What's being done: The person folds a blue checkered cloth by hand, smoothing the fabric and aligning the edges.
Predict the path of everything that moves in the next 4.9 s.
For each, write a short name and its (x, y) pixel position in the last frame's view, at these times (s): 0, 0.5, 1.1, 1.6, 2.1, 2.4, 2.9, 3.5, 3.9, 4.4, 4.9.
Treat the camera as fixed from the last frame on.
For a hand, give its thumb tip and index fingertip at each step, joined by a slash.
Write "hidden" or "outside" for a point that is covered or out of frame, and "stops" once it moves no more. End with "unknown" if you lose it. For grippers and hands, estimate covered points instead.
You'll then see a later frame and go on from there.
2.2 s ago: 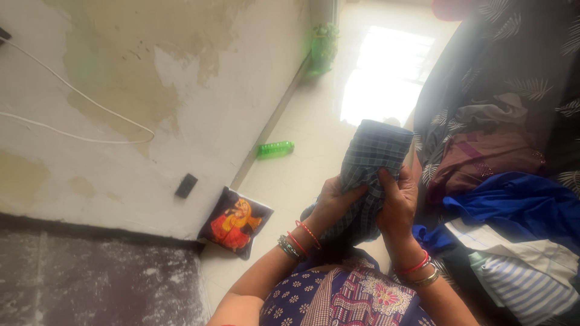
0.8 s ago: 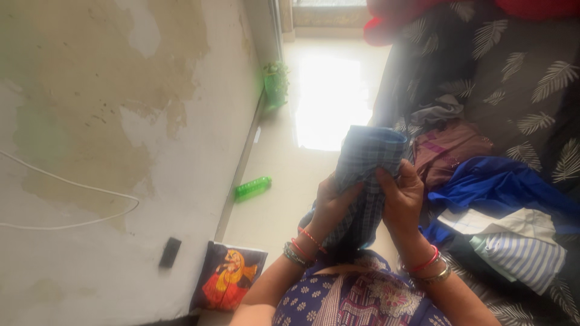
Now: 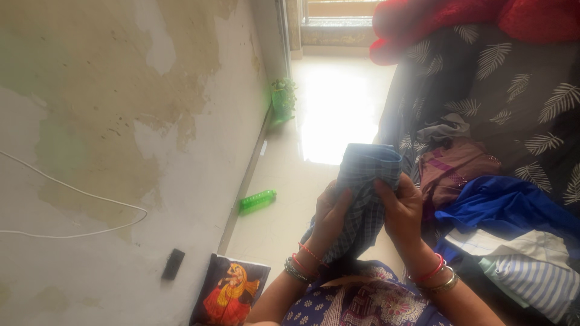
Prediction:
blue checkered cloth: (362, 199) (365, 204) (366, 212) (360, 214) (356, 215) (358, 214) (358, 219) (356, 211) (363, 202) (371, 221) (372, 222)
left hand: (350, 192)/(357, 182) (350, 192)/(349, 184) (351, 195)/(348, 171) (347, 194)/(350, 187) (343, 195)/(347, 186) (345, 198)/(347, 189) (344, 195)/(343, 196) (347, 171)/(346, 172) (351, 148)/(349, 152) (369, 180)/(369, 162) (379, 188)/(378, 170)
right hand: (380, 183)/(376, 176) (382, 188)/(388, 175) (393, 178)/(391, 176) (377, 189)/(377, 188) (372, 184)/(380, 169) (378, 177)/(383, 165) (379, 176)/(386, 170) (374, 161)/(379, 155) (371, 150)/(375, 147) (365, 163)/(376, 162) (383, 164)/(393, 167)

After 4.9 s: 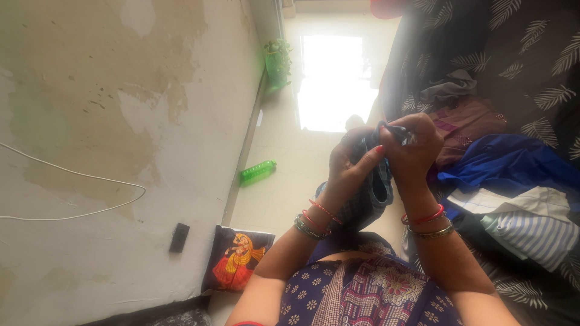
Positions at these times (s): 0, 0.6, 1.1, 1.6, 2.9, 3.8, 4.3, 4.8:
blue checkered cloth: (372, 186) (370, 180) (368, 182) (367, 182) (365, 177) (350, 191) (356, 190) (372, 182)
left hand: (380, 150)/(378, 130) (365, 144)/(370, 130) (360, 144)/(365, 139) (360, 146)/(364, 141) (352, 149)/(357, 141) (356, 153)/(359, 147) (365, 157)/(358, 139) (360, 161)/(356, 154)
right hand: (384, 124)/(395, 126) (376, 130)/(383, 128) (394, 125)/(386, 119) (379, 140)/(376, 136) (394, 130)/(390, 129) (355, 169)/(350, 146) (363, 156)/(359, 144) (401, 133)/(404, 121)

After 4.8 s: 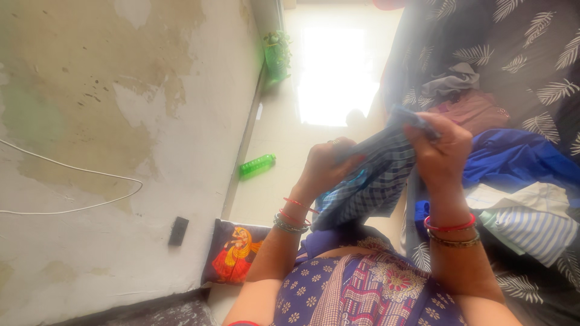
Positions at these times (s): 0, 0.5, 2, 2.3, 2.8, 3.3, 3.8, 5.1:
blue checkered cloth: (373, 177) (377, 181) (362, 177) (363, 178) (359, 185) (363, 183) (372, 156) (367, 149)
left hand: (362, 155)/(357, 148) (368, 162)/(379, 156) (343, 143)/(334, 147) (358, 144)/(347, 149) (360, 143)/(357, 139) (365, 149)/(365, 137) (369, 155)/(362, 135) (363, 151)/(364, 144)
right hand: (404, 127)/(407, 115) (398, 128)/(399, 119) (382, 142)/(382, 123) (376, 135)/(380, 120) (365, 154)/(366, 129) (365, 148)/(369, 125) (384, 118)/(396, 95) (370, 140)/(373, 120)

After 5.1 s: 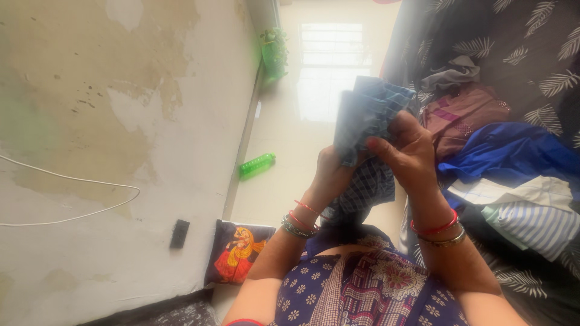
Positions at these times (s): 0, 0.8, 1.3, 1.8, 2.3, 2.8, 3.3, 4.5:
blue checkered cloth: (368, 149) (348, 149) (342, 147) (357, 151) (356, 151) (349, 149) (354, 160) (346, 157)
left hand: (364, 151)/(364, 144) (340, 138)/(338, 128) (324, 132)/(316, 113) (361, 154)/(354, 132) (353, 150)/(346, 131) (344, 142)/(335, 117) (348, 142)/(335, 117) (330, 131)/(330, 115)
right hand: (371, 141)/(373, 120) (365, 160)/(361, 140) (372, 148)/(362, 140) (387, 135)/(374, 128) (377, 146)/(373, 127) (368, 180)/(366, 163) (377, 166)/(368, 161) (364, 177)/(357, 150)

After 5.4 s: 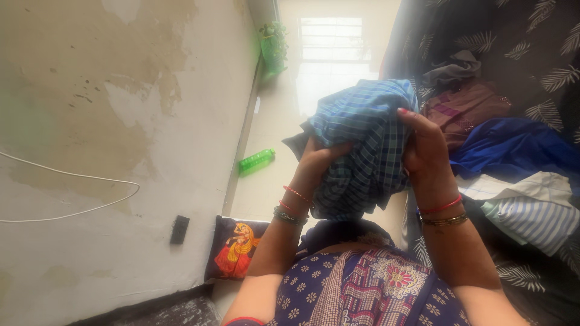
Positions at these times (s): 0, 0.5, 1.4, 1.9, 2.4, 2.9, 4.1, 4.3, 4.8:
blue checkered cloth: (361, 147) (363, 151) (375, 168) (366, 157) (377, 171) (358, 165) (364, 170) (360, 172) (348, 179)
left hand: (351, 144)/(346, 121) (326, 122)/(342, 126) (363, 143)/(357, 129) (332, 123)/(342, 124) (375, 157)/(374, 147) (348, 137)/(352, 134) (352, 143)/(354, 139) (340, 136)/(349, 138) (341, 138)/(348, 142)
right hand: (405, 109)/(393, 104) (417, 129)/(404, 125) (386, 131)/(384, 125) (430, 113)/(415, 114) (398, 120)/(386, 122) (372, 150)/(369, 125) (382, 154)/(375, 126) (375, 161)/(378, 124) (365, 152)/(357, 135)

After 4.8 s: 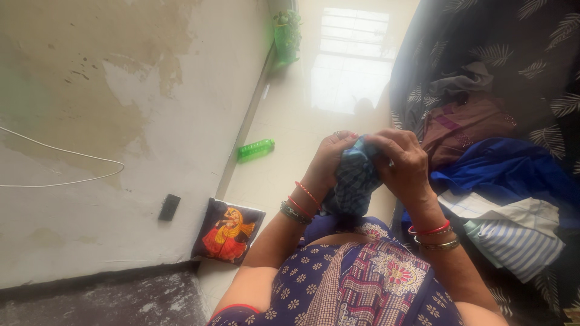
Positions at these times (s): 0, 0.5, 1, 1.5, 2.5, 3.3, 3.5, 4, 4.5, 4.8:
blue checkered cloth: (356, 177) (369, 179) (365, 176) (353, 179) (369, 181) (374, 180) (372, 178) (359, 171) (368, 185) (369, 176)
left hand: (353, 135)/(359, 139) (369, 144)/(363, 144) (359, 139)/(368, 143) (350, 133)/(357, 142) (361, 139)/(361, 149) (367, 159)/(372, 151) (363, 150)/(372, 149) (349, 137)/(356, 132) (382, 165)/(382, 146) (364, 151)/(367, 148)
right hand: (377, 151)/(372, 133) (387, 137)/(374, 143) (391, 135)/(381, 137) (366, 157)/(368, 145) (385, 142)/(382, 135) (393, 146)/(383, 151) (401, 142)/(391, 143) (383, 151)/(377, 143) (376, 144)/(375, 147) (385, 144)/(387, 143)

